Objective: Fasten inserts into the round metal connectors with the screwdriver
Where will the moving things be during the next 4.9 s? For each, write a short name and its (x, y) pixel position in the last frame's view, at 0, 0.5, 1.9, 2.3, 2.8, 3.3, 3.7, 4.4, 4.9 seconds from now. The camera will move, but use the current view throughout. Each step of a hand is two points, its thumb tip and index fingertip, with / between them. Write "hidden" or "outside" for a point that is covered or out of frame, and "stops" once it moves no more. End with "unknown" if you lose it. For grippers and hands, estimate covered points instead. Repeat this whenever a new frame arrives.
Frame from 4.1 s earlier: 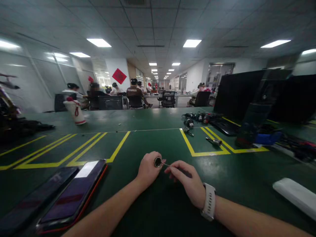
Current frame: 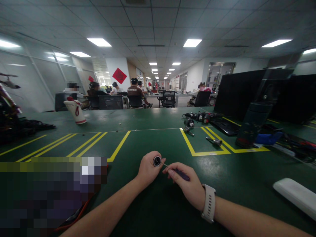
purple-handled screwdriver: (177, 171) (177, 172) (172, 181) (170, 186) (172, 181) (170, 184) (172, 185) (176, 168) (181, 158)
round metal connector: (157, 161) (156, 160) (156, 160) (156, 160) (157, 162) (156, 161) (157, 161) (167, 173) (170, 160)
left hand: (165, 160)/(161, 164) (166, 160)/(161, 163) (164, 158)/(160, 162) (164, 158)/(160, 162) (165, 160)/(161, 164) (166, 160)/(161, 163) (168, 161)/(162, 163) (171, 178)/(174, 168) (173, 173)/(170, 151)
right hand: (168, 170)/(164, 172) (169, 172)/(165, 173) (166, 181)/(158, 183) (165, 186)/(156, 187) (166, 180)/(160, 181) (165, 185)/(159, 187) (166, 184)/(162, 187) (169, 175)/(169, 170) (177, 163)/(175, 159)

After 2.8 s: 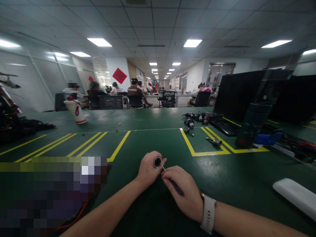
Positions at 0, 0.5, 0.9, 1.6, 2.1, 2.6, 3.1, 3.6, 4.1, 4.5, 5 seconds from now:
purple-handled screwdriver: (172, 181) (171, 184) (172, 185) (176, 168) (181, 158) (208, 139) (218, 136) (208, 135) (184, 154) (194, 144) (197, 133)
round metal connector: (157, 162) (156, 161) (158, 161) (167, 173) (172, 160) (202, 140) (187, 137) stops
round metal connector: (216, 142) (216, 142) (216, 142) (216, 142) (216, 142) (211, 139) (208, 137) (205, 135) (177, 155) (178, 159) (188, 155)
left hand: (165, 160)/(161, 164) (166, 160)/(161, 163) (168, 161)/(162, 163) (171, 178)/(174, 168) (173, 173)/(170, 151) (174, 172)/(174, 156) (175, 175)/(177, 160) (175, 173)/(176, 160) (171, 169)/(175, 159) (173, 167)/(176, 155) (188, 160)/(190, 151)
right hand: (166, 180)/(160, 181) (165, 185)/(159, 187) (166, 184)/(162, 187) (169, 175)/(169, 170) (177, 163)/(175, 159) (202, 138)/(203, 133) (212, 138)/(213, 134) (201, 136)/(205, 131) (181, 160)/(178, 154) (186, 147)/(187, 144) (193, 132)/(193, 129)

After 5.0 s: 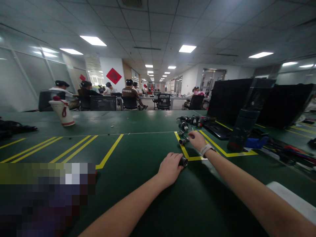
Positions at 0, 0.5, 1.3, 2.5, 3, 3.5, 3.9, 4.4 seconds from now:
purple-handled screwdriver: (192, 137) (187, 143) (173, 161) (174, 195) (174, 194) (173, 191) (175, 193) (175, 195)
round metal connector: (183, 161) (189, 158) (200, 156) stops
round metal connector: (182, 134) (178, 144) (168, 170) (149, 184) stops
left hand: (183, 166)/(185, 156) (190, 162)/(190, 153) (173, 176)/(172, 162) (155, 183)/(154, 188) (154, 183)/(154, 186) stops

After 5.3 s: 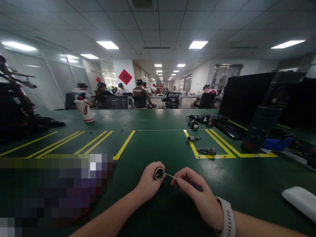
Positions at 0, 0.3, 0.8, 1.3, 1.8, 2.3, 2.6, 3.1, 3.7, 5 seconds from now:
purple-handled screwdriver: (185, 182) (185, 186) (184, 183) (186, 183) (188, 184) (187, 182) (188, 184) (187, 180) (186, 180) (194, 170)
round metal connector: (159, 174) (159, 174) (158, 173) (160, 175) (164, 180) (162, 177) (162, 178) (160, 175) (159, 173) hidden
left hand: (164, 175)/(163, 177) (166, 177)/(164, 178) (167, 176)/(163, 177) (166, 178)/(165, 179) (166, 182)/(168, 183) (166, 178)/(165, 180) (165, 179)/(166, 180) (166, 178)/(165, 179) (167, 177)/(164, 178) (193, 228)/(184, 223)
right hand: (177, 178)/(175, 183) (174, 182)/(172, 187) (174, 180)/(172, 185) (176, 178)/(174, 185) (178, 177)/(179, 191) (178, 174)/(178, 186) (177, 177)/(176, 189) (179, 172)/(178, 182) (178, 175)/(177, 184) (192, 159)/(198, 168)

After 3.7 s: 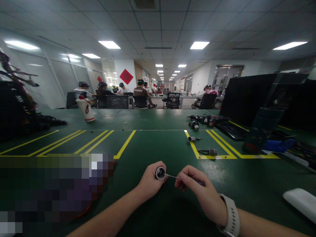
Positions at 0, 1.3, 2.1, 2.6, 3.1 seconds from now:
purple-handled screwdriver: (188, 180) (196, 170) (197, 155) (214, 193) (211, 214)
round metal connector: (160, 173) hidden hidden (164, 194) (168, 198)
left hand: (168, 177)/(165, 178) (194, 228)/(185, 223) (193, 222)/(194, 219) (173, 222)/(182, 205) (169, 198)/(172, 185)
right hand: (179, 175)/(178, 184) (193, 159)/(199, 168) (192, 155)/(193, 153) (207, 186)/(206, 195) (199, 216)/(202, 229)

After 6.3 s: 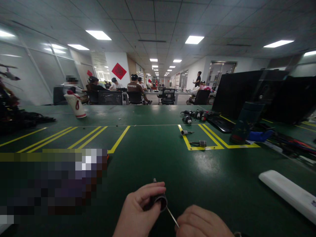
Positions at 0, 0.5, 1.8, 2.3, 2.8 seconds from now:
purple-handled screwdriver: hidden (194, 223) (188, 230) (193, 223) (199, 216)
left hand: (162, 202)/(166, 193) (161, 202)/(167, 190) (161, 199)/(168, 192) (160, 202)/(167, 194) (161, 198)/(165, 186)

